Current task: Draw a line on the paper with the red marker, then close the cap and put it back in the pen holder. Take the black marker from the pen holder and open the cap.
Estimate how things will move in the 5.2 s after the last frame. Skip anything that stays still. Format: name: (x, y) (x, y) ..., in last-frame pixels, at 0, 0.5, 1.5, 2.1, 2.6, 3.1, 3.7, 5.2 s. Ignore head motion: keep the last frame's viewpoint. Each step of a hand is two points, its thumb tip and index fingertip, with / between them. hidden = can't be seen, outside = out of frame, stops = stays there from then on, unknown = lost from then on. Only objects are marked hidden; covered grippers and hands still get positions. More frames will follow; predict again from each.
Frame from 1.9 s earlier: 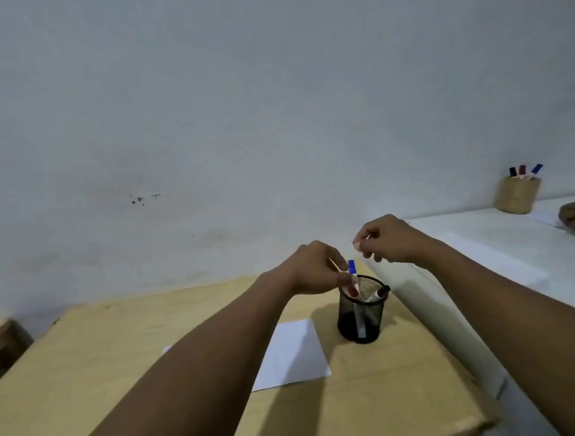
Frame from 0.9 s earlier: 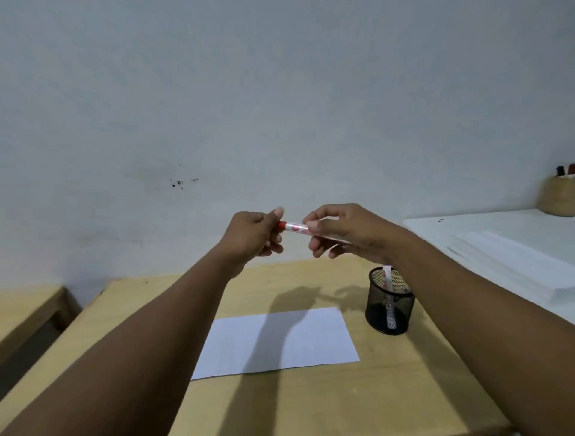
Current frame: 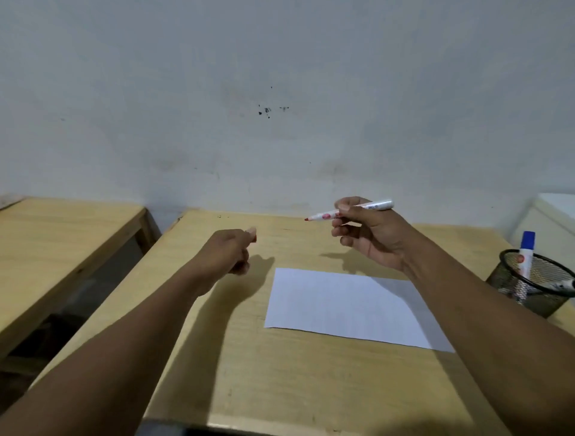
red marker: (350, 211) (316, 245) (322, 244) (386, 199) (430, 202) (483, 220) (518, 252) (524, 273)
black marker: (553, 288) (553, 288) (553, 288) (553, 288) (553, 288) (553, 288) (553, 288) (380, 185)
red marker cap: (286, 245) (263, 270) (262, 269) (321, 208) (386, 204) hidden hidden (520, 263)
black marker cap: outside outside outside outside outside outside outside (344, 178)
left hand: (255, 227)/(250, 251) (269, 273)/(258, 274) (278, 279)/(262, 266) (320, 205)/(324, 210) (390, 201)/(388, 207) (459, 199)/(455, 202) (514, 224)/(506, 223) (337, 167)/(338, 191)
right hand: (338, 210)/(337, 208) (290, 245)/(294, 253) (295, 247)/(296, 249) (370, 197)/(365, 204) (416, 193)/(412, 201) (546, 208)/(554, 226) (552, 235)/(565, 245) (404, 178)/(371, 181)

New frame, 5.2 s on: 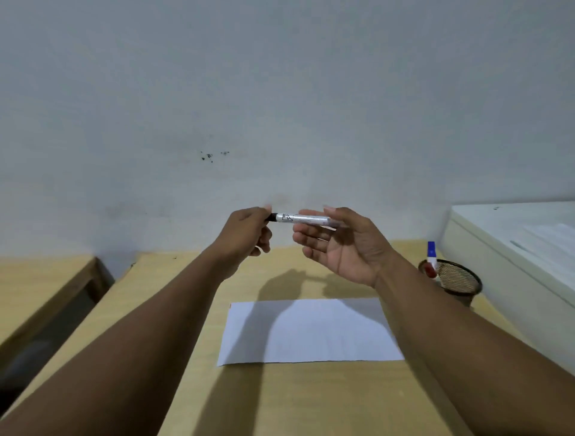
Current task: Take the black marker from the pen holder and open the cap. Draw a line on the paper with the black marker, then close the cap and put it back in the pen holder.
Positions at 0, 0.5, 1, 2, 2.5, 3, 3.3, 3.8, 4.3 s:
black marker: (304, 219) (275, 238) (264, 282) (281, 266) (371, 220) (409, 213) (426, 205) (442, 266) (433, 271)
black marker cap: (270, 217) (198, 272) (216, 309) (213, 300) (310, 229) (366, 219) (383, 210) (427, 245) (430, 262)
left hand: (269, 206)/(270, 227) (201, 257)/(195, 288) (229, 313)/(212, 311) (216, 301)/(213, 303) (306, 229)/(310, 231) (363, 221)/(365, 223) (379, 210)/(379, 215) (426, 243)/(420, 242) (436, 250)/(438, 243)
right hand: (321, 212)/(298, 215) (268, 235)/(261, 236) (241, 286)/(245, 290) (256, 267)/(259, 269) (356, 218)/(351, 226) (391, 210)/(389, 216) (412, 196)/(407, 208) (468, 234)/(470, 250) (463, 242)/(458, 249)

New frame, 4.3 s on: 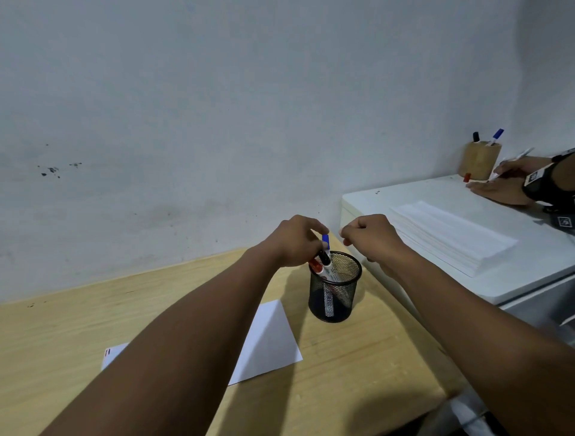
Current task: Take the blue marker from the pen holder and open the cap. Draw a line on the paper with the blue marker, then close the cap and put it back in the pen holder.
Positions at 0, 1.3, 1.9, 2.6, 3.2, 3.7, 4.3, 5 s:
blue marker: (327, 278) (97, 282) (150, 310) (148, 319) (182, 252) (248, 226) (280, 215) (309, 262)
blue marker cap: (325, 241) (46, 320) (84, 359) (86, 359) (125, 286) (209, 245) (253, 221) (288, 245)
left hand: (323, 243)/(326, 235) (27, 305)/(23, 336) (109, 358)/(81, 361) (108, 369)/(87, 359) (115, 289)/(119, 292) (200, 246)/(206, 249) (248, 220)/(248, 227) (298, 254)/(287, 251)
right hand: (345, 231)/(343, 238) (93, 278)/(95, 282) (125, 322)/(122, 327) (120, 342)/(126, 343) (171, 252)/(164, 259) (237, 227)/(230, 233) (291, 192)/(301, 206) (332, 205)/(336, 213)

